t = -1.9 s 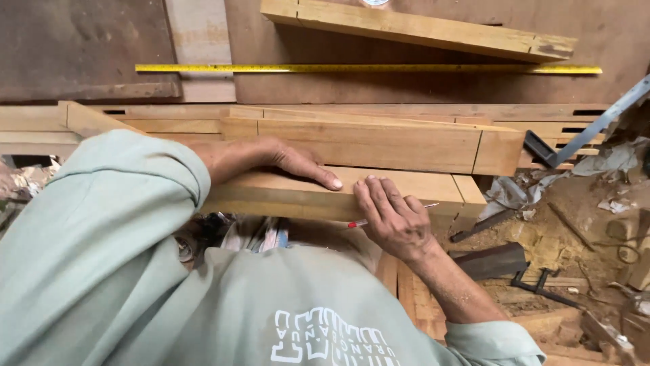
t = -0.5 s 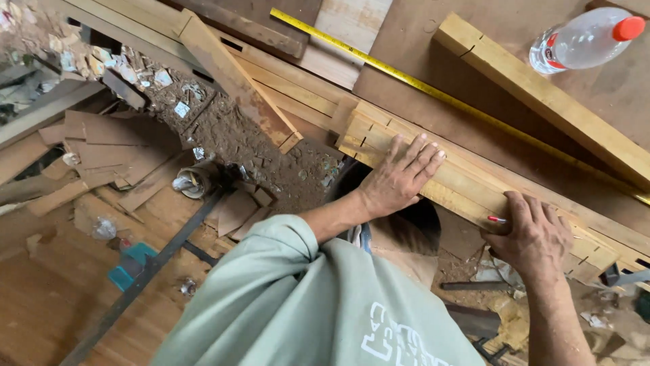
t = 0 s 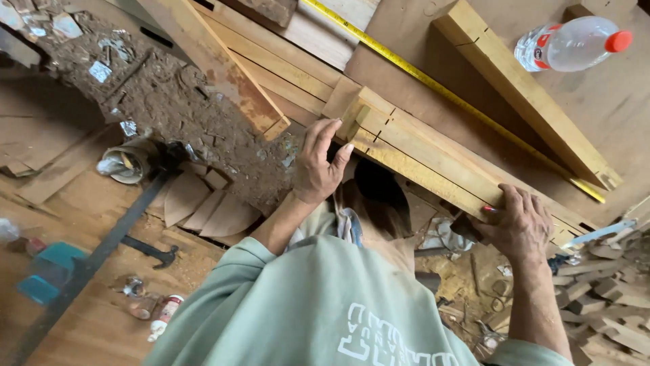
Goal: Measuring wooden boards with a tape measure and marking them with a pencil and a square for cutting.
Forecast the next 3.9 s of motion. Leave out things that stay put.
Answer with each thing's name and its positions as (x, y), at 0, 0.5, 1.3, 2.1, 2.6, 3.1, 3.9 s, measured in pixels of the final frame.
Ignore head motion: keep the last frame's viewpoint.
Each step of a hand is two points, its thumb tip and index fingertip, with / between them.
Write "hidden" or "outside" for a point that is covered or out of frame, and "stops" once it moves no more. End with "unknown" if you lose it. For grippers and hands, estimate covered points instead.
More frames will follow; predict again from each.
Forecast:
pair of marked wooden boards: (452, 175) (474, 181) (471, 190) (485, 200) (465, 188) (449, 170) (457, 177)
red and white pencil: (492, 210) (492, 208) (553, 293) (564, 256) (567, 238) (568, 223) (570, 229)
left hand: (351, 147)/(339, 119) (437, 196)/(430, 150) (437, 187)/(479, 172) (454, 201)/(485, 184) (444, 186)/(471, 170) (440, 197)/(471, 162) (365, 133)/(355, 127)
right hand: (474, 223)/(504, 186) (476, 221)/(509, 183) (545, 270)/(566, 270) (536, 248)/(585, 241) (570, 230)/(569, 228) (565, 213)/(557, 219) (566, 220)/(554, 239)

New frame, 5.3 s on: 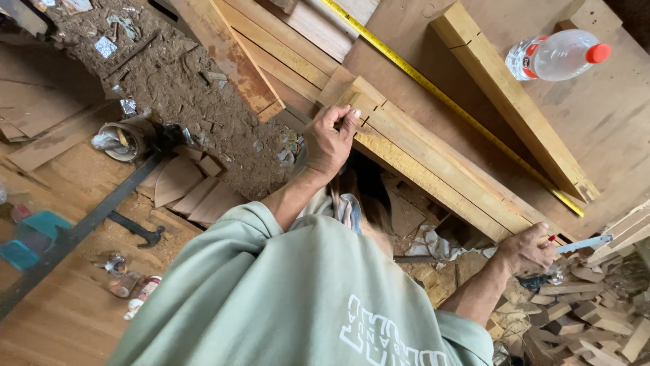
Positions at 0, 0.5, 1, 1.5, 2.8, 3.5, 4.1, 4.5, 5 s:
pair of marked wooden boards: (445, 173) (441, 169) (441, 171) (454, 186) (450, 184) (448, 174) (437, 172) stops
red and white pencil: (551, 239) (550, 237) (549, 236) (556, 268) (481, 213) stops
left hand: (355, 114)/(349, 113) (361, 115)/(352, 109) (429, 204)/(471, 170) (433, 174)/(464, 169) (430, 180)/(457, 168) (452, 167)/(462, 163) (445, 202)/(462, 152) (299, 42)/(314, 17) (321, 47)/(338, 25)
right hand: (553, 234)/(537, 237) (544, 226)/(533, 238) (546, 227)/(532, 240) (542, 254)/(549, 253) (465, 213)/(504, 199) (463, 208)/(506, 195) (450, 209)/(501, 203) (453, 206)/(502, 199) (453, 205)/(503, 197)

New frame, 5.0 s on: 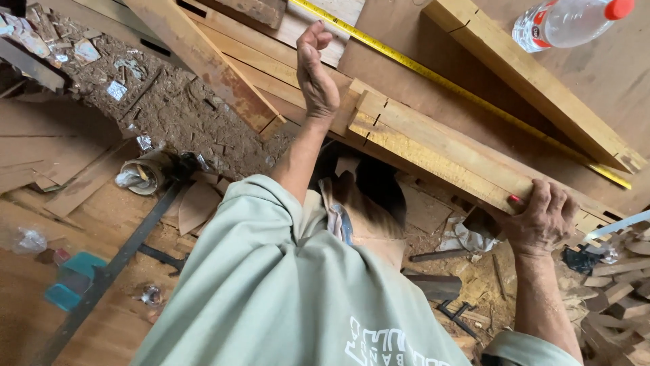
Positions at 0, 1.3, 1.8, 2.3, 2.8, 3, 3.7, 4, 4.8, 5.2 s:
pair of marked wooden boards: (459, 166) (479, 174) (488, 180) (484, 175) (485, 179) (486, 178) (488, 186) (458, 169) (454, 165) (455, 165)
red and white pencil: (516, 199) (522, 206) outside outside outside outside (518, 202) (510, 198) (500, 194) (501, 194)
left hand: (309, 53)/(325, 27) (456, 182)/(507, 160) (453, 187)/(509, 163) (448, 194)/(500, 158) (468, 172)/(498, 158) (470, 163)/(493, 156) (459, 184)/(495, 155) (440, 168)/(439, 120) (309, 64)/(326, 40) (316, 64)/(330, 38)
right hand: (480, 197)/(536, 181) (491, 208)/(550, 186) outside outside outside outside (489, 202)/(540, 186) (475, 197)/(529, 182) (466, 192)/(517, 175) (467, 192)/(519, 176)

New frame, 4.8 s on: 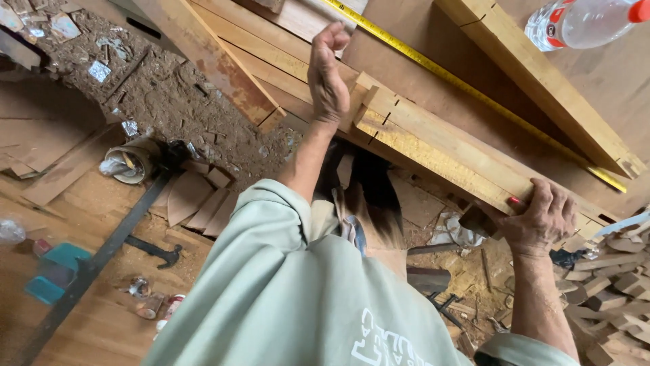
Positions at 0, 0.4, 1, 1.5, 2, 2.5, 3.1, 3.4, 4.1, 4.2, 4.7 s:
pair of marked wooden boards: (467, 168) (468, 167) (467, 167) (468, 168) (468, 167) (467, 166) (465, 167) (469, 167) (489, 174) (497, 178) (500, 183)
red and white pencil: (515, 201) (515, 201) (515, 201) (516, 201) (516, 200) (516, 199) (516, 200) (518, 200) (525, 207) (526, 205) (503, 272)
left hand: (322, 54)/(340, 27) (330, 54)/(345, 26) (313, 53)/(327, 24) (320, 49)/(333, 27) (334, 10)/(349, 1) (322, 13)/(339, 1) (321, 17)/(340, 11) (353, 32)/(369, 17) (487, 185)/(523, 157) (494, 175)/(517, 158) (495, 207)/(462, 187)
right hand: (479, 197)/(535, 182) (479, 197)/(536, 182) (482, 193)/(535, 180) (482, 195)/(536, 181) (482, 193)/(536, 180) (483, 194)/(536, 179) (477, 198)/(536, 182) (478, 198)/(536, 180) (503, 206)/(548, 183) (510, 207)/(552, 185) (492, 257)/(503, 252)

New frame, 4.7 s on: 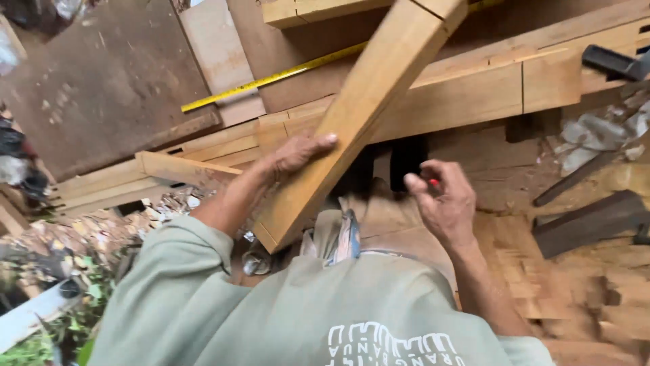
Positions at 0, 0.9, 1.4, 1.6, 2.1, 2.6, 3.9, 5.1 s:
pair of marked wooden boards: (355, 117) (307, 146) (305, 149) (308, 147) (347, 132) (373, 117) (330, 125) (366, 125)
red and white pencil: (435, 183) (327, 224) (351, 211) (393, 203) (418, 124) (440, 112) (369, 126) outside
left hand: (348, 142)/(343, 141) (288, 167)/(312, 168) (290, 166)/(310, 170) (300, 168)/(304, 167) (345, 146)/(323, 110) (371, 127)/(347, 105) (329, 115)/(327, 103) (386, 148)/(347, 108)
right hand: (408, 177)/(421, 164) (308, 236)/(312, 212) (333, 217)/(336, 196) (360, 186)/(374, 168) (409, 167)/(410, 89) (440, 133)/(442, 87) (357, 152)/(365, 96) outside

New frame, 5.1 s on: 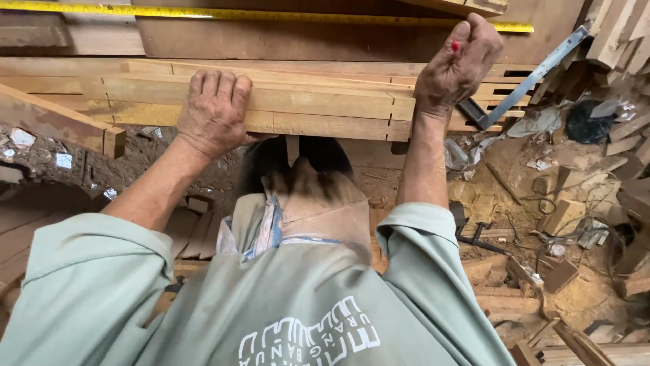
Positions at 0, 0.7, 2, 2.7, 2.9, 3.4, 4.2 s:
pair of marked wooden boards: (259, 107) (255, 107) (268, 102) (240, 97) (240, 94) (236, 94) (249, 108)
red and white pencil: (456, 47) (461, 52) (426, 61) (289, 116) (298, 114) (306, 116) (488, 59)
left hand: (277, 138)/(239, 81) (239, 102)/(242, 82) (276, 137)/(238, 80) (239, 102)/(226, 76) (232, 97)/(225, 73) (235, 99)/(233, 75) (270, 141)/(234, 83)
right hand: (470, 30)/(471, 18) (476, 39)/(474, 25) (405, 54)/(422, 33) (279, 133)/(287, 82) (293, 131)/(294, 78) (302, 136)/(307, 81) (492, 57)/(475, 52)

